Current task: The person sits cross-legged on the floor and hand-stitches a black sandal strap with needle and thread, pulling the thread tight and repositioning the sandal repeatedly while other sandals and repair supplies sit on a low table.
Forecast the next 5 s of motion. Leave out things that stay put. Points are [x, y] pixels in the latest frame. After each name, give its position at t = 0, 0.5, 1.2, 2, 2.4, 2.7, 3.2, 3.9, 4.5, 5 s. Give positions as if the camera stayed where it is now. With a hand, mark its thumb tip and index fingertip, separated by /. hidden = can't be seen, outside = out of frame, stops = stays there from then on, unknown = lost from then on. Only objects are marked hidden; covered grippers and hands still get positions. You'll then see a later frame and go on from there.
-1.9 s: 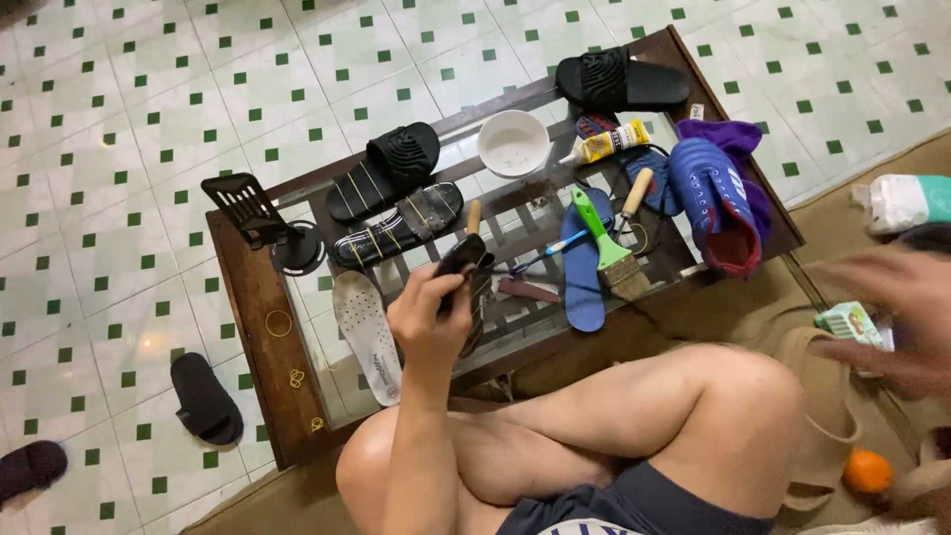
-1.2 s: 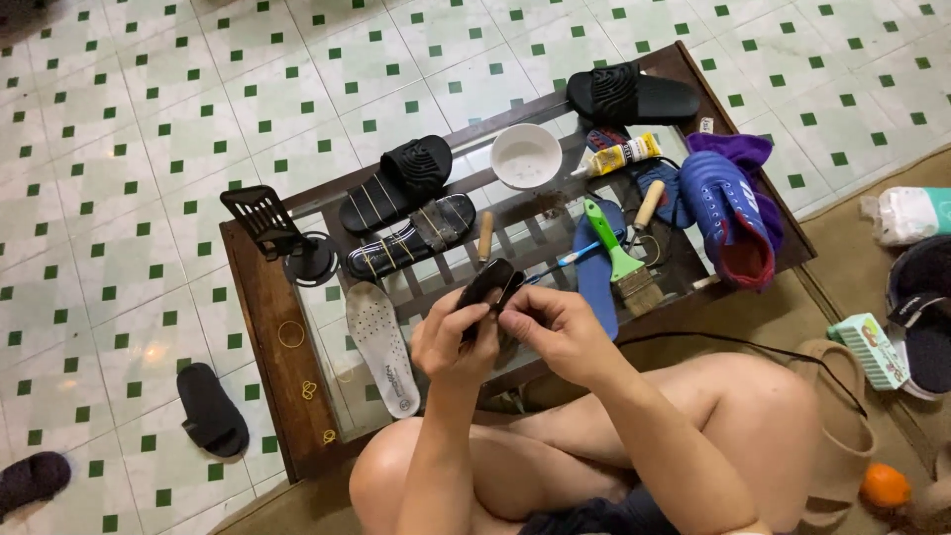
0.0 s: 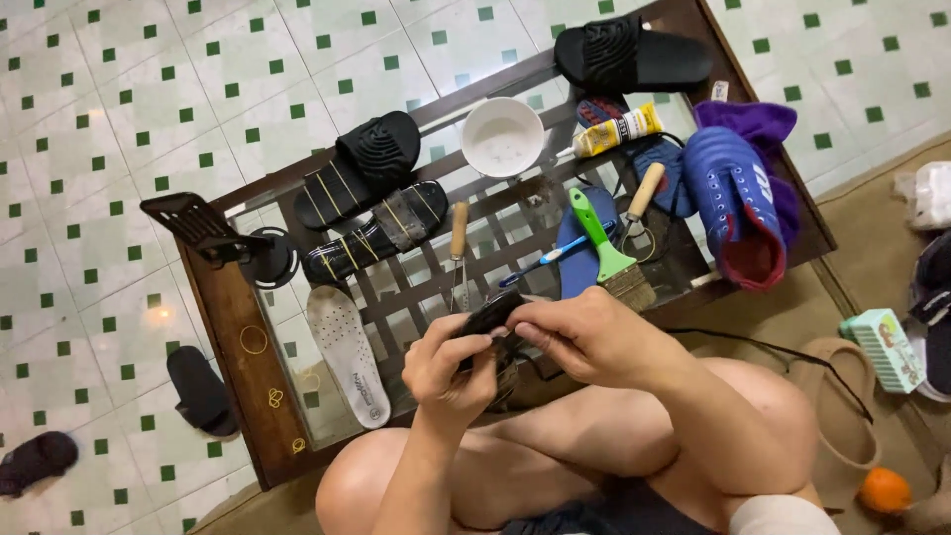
black sandal wrapped with yellow rubber bands: [496, 349] [507, 355] [503, 363] [506, 361] [507, 361] [509, 366] [512, 368] [514, 373] [507, 360] [497, 405]
needle with thick black thread: [706, 333] [715, 316] [703, 327] [703, 329] [698, 329] [700, 331] [703, 335] [703, 338] [712, 344] [538, 362]
left hand: [490, 320]/[493, 343] [509, 317]/[503, 335] [496, 328]/[500, 331] [498, 329]/[501, 332] [496, 329]/[497, 333] [491, 328]/[493, 334] [500, 354]/[490, 337] [501, 347]/[497, 338] [494, 329]/[511, 340] [500, 335]/[505, 343]
right hand: [526, 328]/[500, 329] [529, 340]/[557, 353] [526, 325]/[543, 351] [525, 337]/[522, 347] [515, 346]/[517, 345] [503, 327]/[508, 331] [531, 335]/[520, 325] [526, 327]/[527, 333] [511, 331]/[517, 332] [538, 308]/[538, 311]

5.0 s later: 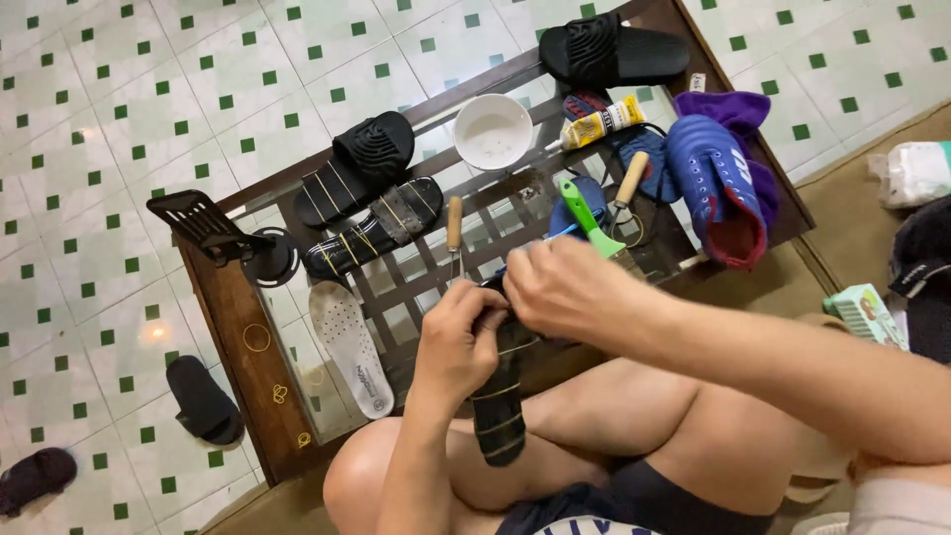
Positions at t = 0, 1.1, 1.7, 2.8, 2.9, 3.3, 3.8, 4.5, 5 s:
black sandal wrapped with yellow rubber bands: [501, 372] [506, 417] [514, 396] [517, 372] [515, 381] [515, 382] [514, 394] stops
needle with thick black thread: [538, 330] [534, 291] [545, 267] [534, 260] [539, 271] [541, 279] [564, 263] [566, 271] [539, 290]
left hand: [500, 306]/[506, 312] [483, 336]/[522, 319] [500, 327]/[527, 315] [513, 310]/[499, 305] [517, 318]/[500, 312] [521, 319]/[504, 311] [530, 332]/[512, 318] [537, 337]/[525, 324] [533, 329]/[517, 315]
right hand: [536, 279]/[536, 282] [551, 282]/[544, 288] [554, 255]/[552, 255] [528, 279]/[516, 283] [535, 266]/[530, 275] [540, 305]/[538, 308] [574, 217]/[580, 240] [567, 231]/[570, 254] [549, 306]/[544, 313]

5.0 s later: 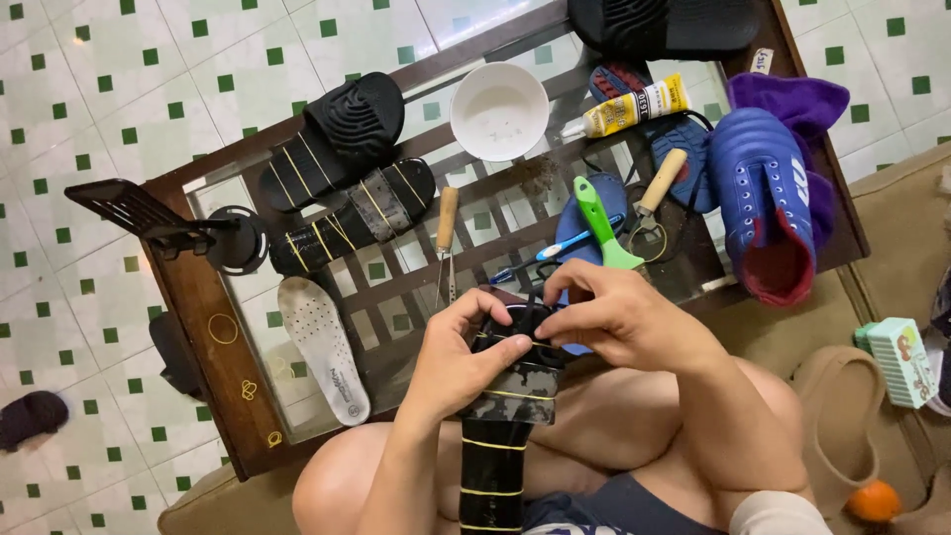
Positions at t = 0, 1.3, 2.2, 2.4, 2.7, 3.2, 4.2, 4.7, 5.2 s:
needle with thick black thread: [541, 309] [577, 287] [556, 321] [558, 319] [564, 311] [571, 303] [562, 333] [567, 337] [563, 346]
left hand: [530, 344]/[514, 325] [502, 351]/[521, 337] [492, 361]/[525, 347] [513, 357]/[527, 343] [516, 356]/[527, 345] [515, 352]/[522, 339] [521, 350]/[519, 334] [522, 354]/[519, 334] [515, 356]/[512, 337]
right hand: [551, 329]/[544, 338] [587, 258]/[607, 261] [542, 326]/[565, 321] [543, 333]/[557, 328] [544, 322]/[560, 319] [550, 313]/[563, 310] [528, 341]/[545, 337] [527, 328]/[552, 327] [553, 338]/[544, 344]

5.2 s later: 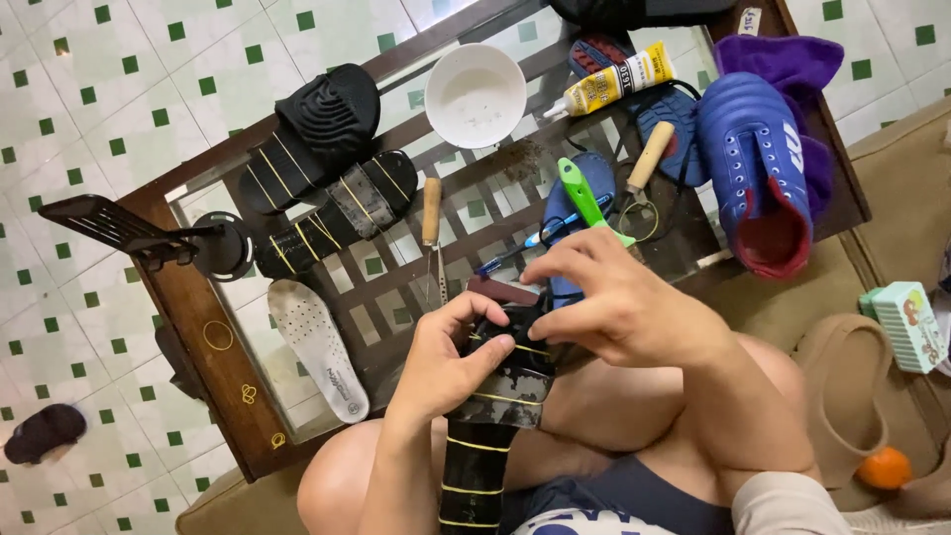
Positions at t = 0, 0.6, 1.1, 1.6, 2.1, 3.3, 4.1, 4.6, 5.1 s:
black sandal wrapped with yellow rubber bands: [487, 421] [486, 420] [485, 420] [483, 422] [483, 421] [501, 401] [511, 397] stops
needle with thick black thread: [553, 334] [544, 289] [556, 267] [568, 264] [577, 229] [593, 233] [603, 260] [597, 263] [588, 272]
left hand: [509, 346]/[505, 326] [504, 341]/[500, 322] [507, 341]/[501, 322] [500, 346]/[502, 332] [468, 353]/[505, 326] [482, 342]/[509, 313] [501, 320]/[501, 296] [497, 330]/[491, 302] [501, 327]/[488, 304]
right hand: [542, 327]/[534, 333] [563, 301]/[548, 298] [550, 267]/[561, 275] [565, 282]/[543, 247] [532, 321]/[538, 309] [544, 318]/[539, 316] [534, 365]/[536, 366] [540, 391]/[527, 366] [548, 391]/[540, 371]

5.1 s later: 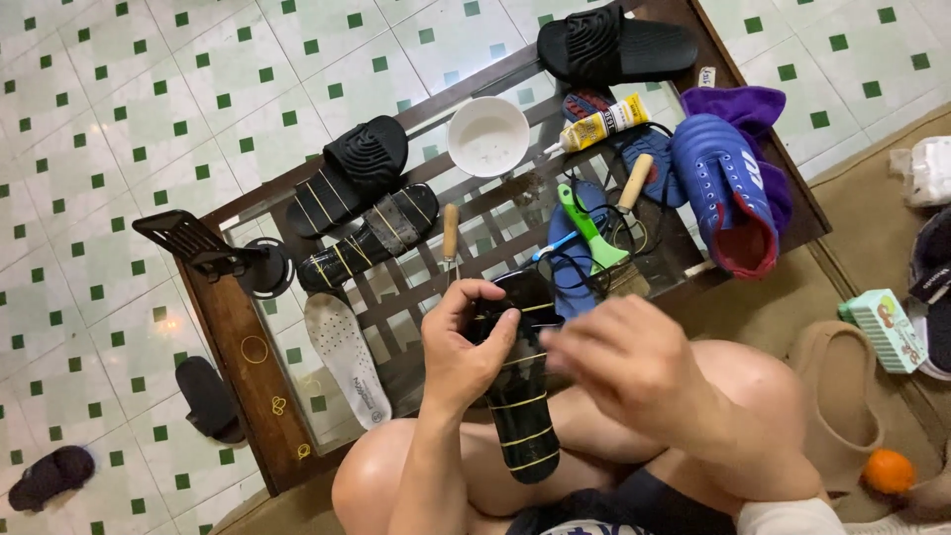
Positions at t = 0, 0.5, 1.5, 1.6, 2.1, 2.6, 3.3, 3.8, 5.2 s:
black sandal wrapped with yellow rubber bands: [520, 379] [525, 376] [524, 377] [524, 376] [528, 371] [528, 378] [529, 376] [527, 369] [515, 431]
needle with thick black thread: [582, 256] [595, 249] [590, 243] [590, 243] [592, 244] [592, 244] [595, 243] [597, 242] [581, 258]
left hand: [512, 320]/[500, 298] [525, 317]/[518, 306] [517, 319]/[530, 310] [527, 324]/[531, 308] [513, 314]/[532, 316] [540, 329]/[535, 322] [540, 327]/[536, 325] [534, 316]/[535, 317] [544, 361]/[545, 348]
right hand: [555, 360]/[547, 340] [546, 313]/[543, 314] [547, 316]/[547, 316] [549, 317]/[552, 316] [548, 317]/[554, 320] [548, 316]/[557, 327] [552, 316]/[558, 328] [559, 321]/[566, 325] [579, 347]/[580, 325]

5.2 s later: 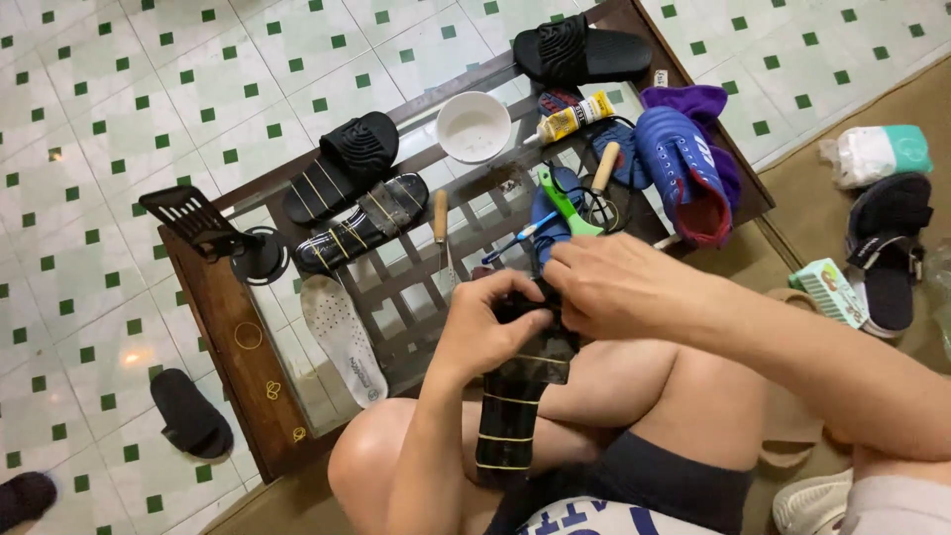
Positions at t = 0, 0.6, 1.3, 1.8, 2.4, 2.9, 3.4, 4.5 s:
black sandal wrapped with yellow rubber bands: [516, 382] [492, 401] [479, 413] [477, 411] [471, 405] [469, 398] [474, 382] [479, 367]
needle with thick black thread: [572, 223] [563, 238] [549, 265] [551, 265] [556, 272] [556, 250] [557, 251] [557, 212]
left hand: [540, 317]/[542, 303] [509, 309]/[519, 305] [482, 308]/[509, 314] [502, 325]/[514, 321] [488, 319]/[499, 315] [482, 315]/[491, 311] [488, 310]/[495, 305] [489, 298]/[499, 295]
right hand: [571, 304]/[572, 285] [546, 300]/[538, 289] [571, 291]/[566, 282] [560, 287]/[564, 277] [572, 272]/[569, 263] [539, 320]/[540, 317] [546, 229]/[547, 228] [511, 277]/[524, 283]

